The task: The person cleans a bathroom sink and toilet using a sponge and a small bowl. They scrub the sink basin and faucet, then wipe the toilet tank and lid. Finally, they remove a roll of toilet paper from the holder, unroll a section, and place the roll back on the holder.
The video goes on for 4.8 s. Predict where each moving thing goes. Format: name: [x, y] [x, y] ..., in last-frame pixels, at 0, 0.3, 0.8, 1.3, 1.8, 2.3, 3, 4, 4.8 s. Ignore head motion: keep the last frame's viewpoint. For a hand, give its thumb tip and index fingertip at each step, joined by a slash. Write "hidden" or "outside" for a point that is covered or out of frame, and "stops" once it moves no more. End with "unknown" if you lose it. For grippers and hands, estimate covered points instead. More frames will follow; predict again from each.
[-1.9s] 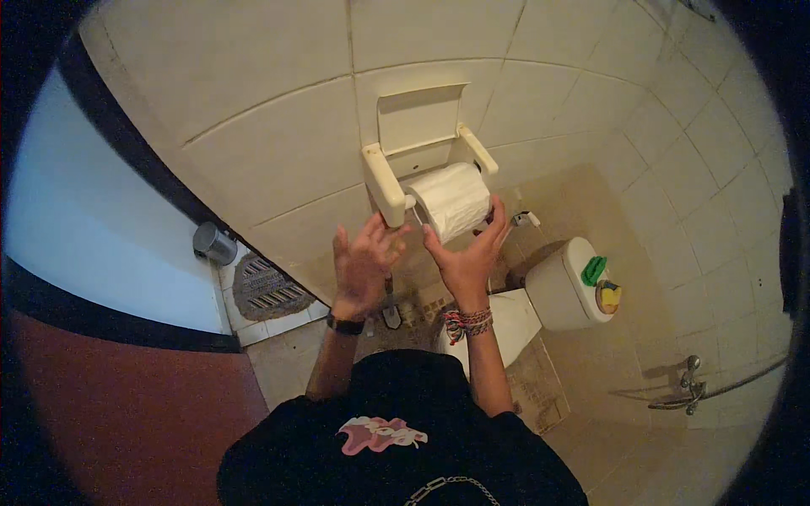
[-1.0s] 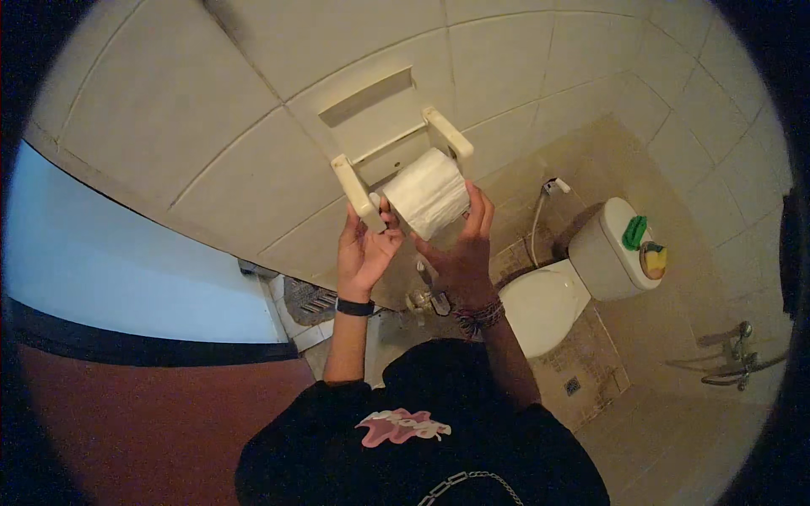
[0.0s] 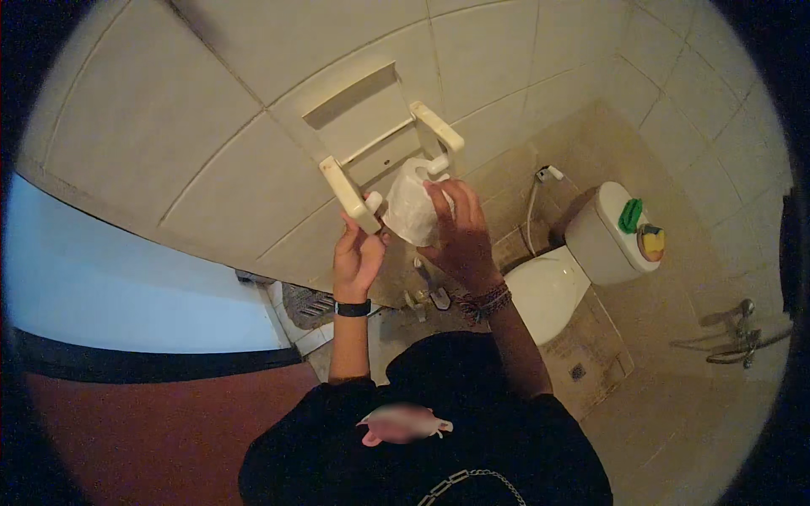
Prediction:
white toilet paper roll: [414, 202] [412, 218] [466, 281] [477, 297] [535, 309] [457, 280] [476, 284] [520, 312] [501, 270]
left hand: [344, 217]/[365, 198] [348, 214]/[364, 206] [446, 275]/[455, 260] [462, 273]/[465, 248] [529, 362]/[542, 261] [465, 317]/[461, 262] [492, 315]/[460, 244] [463, 258]/[502, 220] [485, 274]/[482, 236]
right hand: [425, 238]/[430, 182] [415, 247]/[438, 187] [477, 296]/[486, 256] [480, 351]/[552, 252] [505, 340]/[555, 270] [588, 309]/[594, 266] [505, 291]/[481, 275] [559, 325]/[550, 266] [507, 318]/[532, 302]

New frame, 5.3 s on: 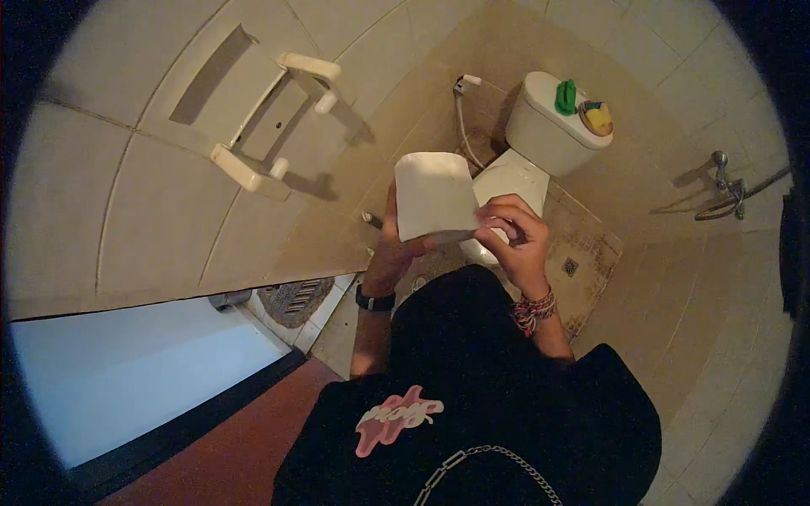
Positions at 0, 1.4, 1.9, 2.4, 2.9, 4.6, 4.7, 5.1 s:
white toilet paper roll: [435, 196] [385, 232] [416, 228] [429, 230] [433, 232] [417, 243] [413, 250] [385, 278]
left hand: [439, 243]/[409, 177] [346, 282]/[359, 233] [413, 287]/[378, 199] [440, 286]/[393, 185] [445, 289]/[400, 182] [400, 297]/[341, 226] [415, 300]/[348, 231] [402, 308]/[343, 269]
right hand: [474, 232]/[482, 220] [498, 216]/[479, 217] [476, 239]/[473, 234] [462, 245]/[470, 213] [471, 235]/[466, 231] [421, 291]/[476, 219] [418, 296]/[473, 227] [405, 311]/[410, 233]

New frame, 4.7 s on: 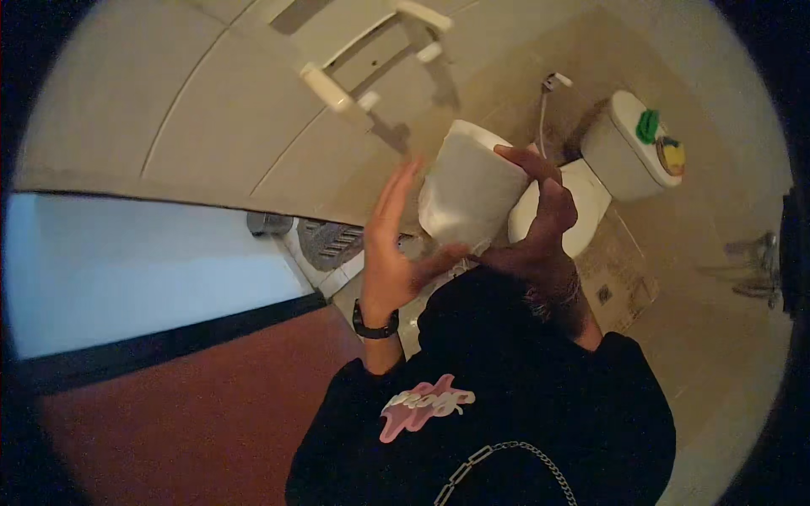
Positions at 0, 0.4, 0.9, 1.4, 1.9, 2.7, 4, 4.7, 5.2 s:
white toilet paper roll: [471, 187] [435, 214] [399, 251] [346, 237] [353, 230] [439, 197] [579, 289] [577, 312] [607, 330]
left hand: [459, 239]/[412, 161] [443, 250]/[397, 198] [358, 251]/[389, 216] [336, 281]/[322, 222] [348, 261]/[319, 205] [461, 250]/[404, 156] [518, 194]/[582, 224] [535, 214]/[579, 253] [586, 286]/[596, 281]
right hand: [461, 240]/[533, 172] [444, 256]/[472, 169] [416, 295]/[384, 194] [381, 296]/[388, 235] [394, 261]/[396, 227] [486, 229]/[498, 210] [690, 388]/[686, 372] [683, 409]/[681, 396] [637, 375]/[650, 349]

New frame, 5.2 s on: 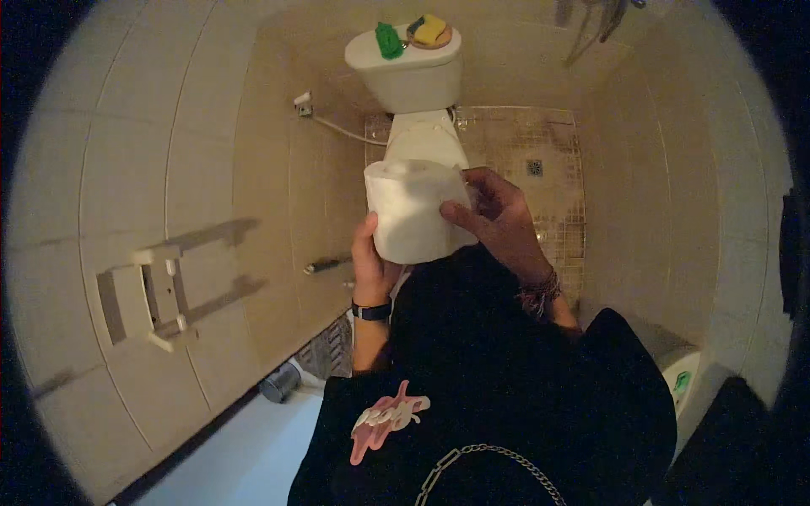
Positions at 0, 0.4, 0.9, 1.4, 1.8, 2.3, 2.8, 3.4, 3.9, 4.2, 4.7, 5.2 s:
white toilet paper roll: [411, 211] [365, 228] [343, 256] [333, 301] [332, 304] [331, 316] [340, 318] [353, 321] [354, 319] [350, 316] [346, 301] [348, 307]
left hand: [366, 215]/[392, 196] [312, 238]/[361, 204] [304, 265]/[329, 260] [287, 308]/[326, 289] [299, 310]/[331, 288] [318, 325]/[341, 287] [330, 335]/[345, 286] [349, 341]/[354, 285] [351, 337]/[357, 284] [342, 327]/[356, 284] [314, 293]/[339, 282] [310, 287]/[342, 279]
right hand: [448, 206]/[459, 179] [491, 191]/[471, 180] [403, 268]/[408, 249] [361, 341]/[375, 326] [385, 327]/[392, 318] [359, 325]/[371, 314] [373, 316]/[382, 302] [393, 306]/[392, 298] [393, 304]/[393, 298] [390, 305]/[391, 299] [403, 298]/[395, 288] [419, 284]/[408, 272]

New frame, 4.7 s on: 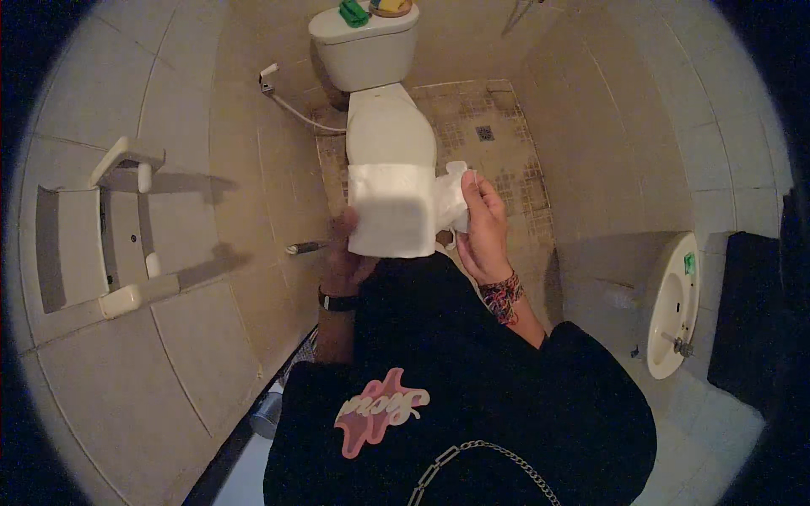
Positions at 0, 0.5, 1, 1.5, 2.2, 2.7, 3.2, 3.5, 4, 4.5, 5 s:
white toilet paper roll: [392, 210] [396, 215] [382, 190] [379, 195] [371, 209] [382, 223] [361, 219] [363, 218] [362, 222] [371, 222] [379, 222]
left hand: [344, 216]/[371, 200] [338, 208]/[375, 194] [341, 202]/[369, 188] [360, 211]/[371, 199] [343, 216]/[360, 203] [362, 229]/[366, 220] [325, 208]/[353, 193] [343, 220]/[351, 199] [326, 232]/[341, 210] [333, 214]/[359, 205] [354, 214]/[375, 208]
right hand: [471, 175]/[453, 173] [488, 150]/[467, 150] [419, 180]/[424, 165] [454, 155]/[442, 151] [481, 137]/[456, 137] [479, 93]/[465, 89] [402, 212]/[408, 179] [400, 204]/[418, 181] [429, 183]/[429, 180] [430, 192]/[428, 163] [416, 198]/[424, 188]

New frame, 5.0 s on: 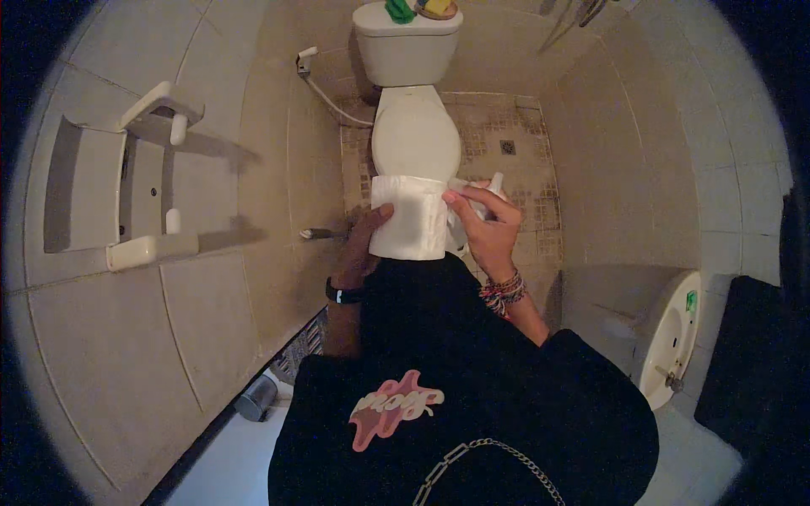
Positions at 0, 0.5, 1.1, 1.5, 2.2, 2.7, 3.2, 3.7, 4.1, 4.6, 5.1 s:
white toilet paper roll: [409, 218] [415, 228] [398, 214] [401, 204] [374, 215] [362, 223] [355, 221] [353, 219] [333, 228] [314, 233] [336, 232]
left hand: [385, 206]/[405, 204] [404, 215]/[412, 209] [350, 212]/[378, 202] [364, 194]/[389, 190] [334, 222]/[361, 203] [311, 219]/[340, 200] [309, 210]/[345, 186] [307, 222]/[332, 196] [308, 231]/[328, 214] [274, 225]/[303, 203] [282, 214]/[340, 179]
right hand: [450, 199]/[458, 190] [470, 188]/[469, 187] [477, 184]/[461, 180] [436, 206]/[438, 193] [452, 204]/[447, 194] [481, 197]/[472, 183] [503, 189]/[489, 174] [524, 195]/[516, 172] [534, 187]/[520, 170] [548, 190]/[540, 170] [413, 243]/[405, 203]

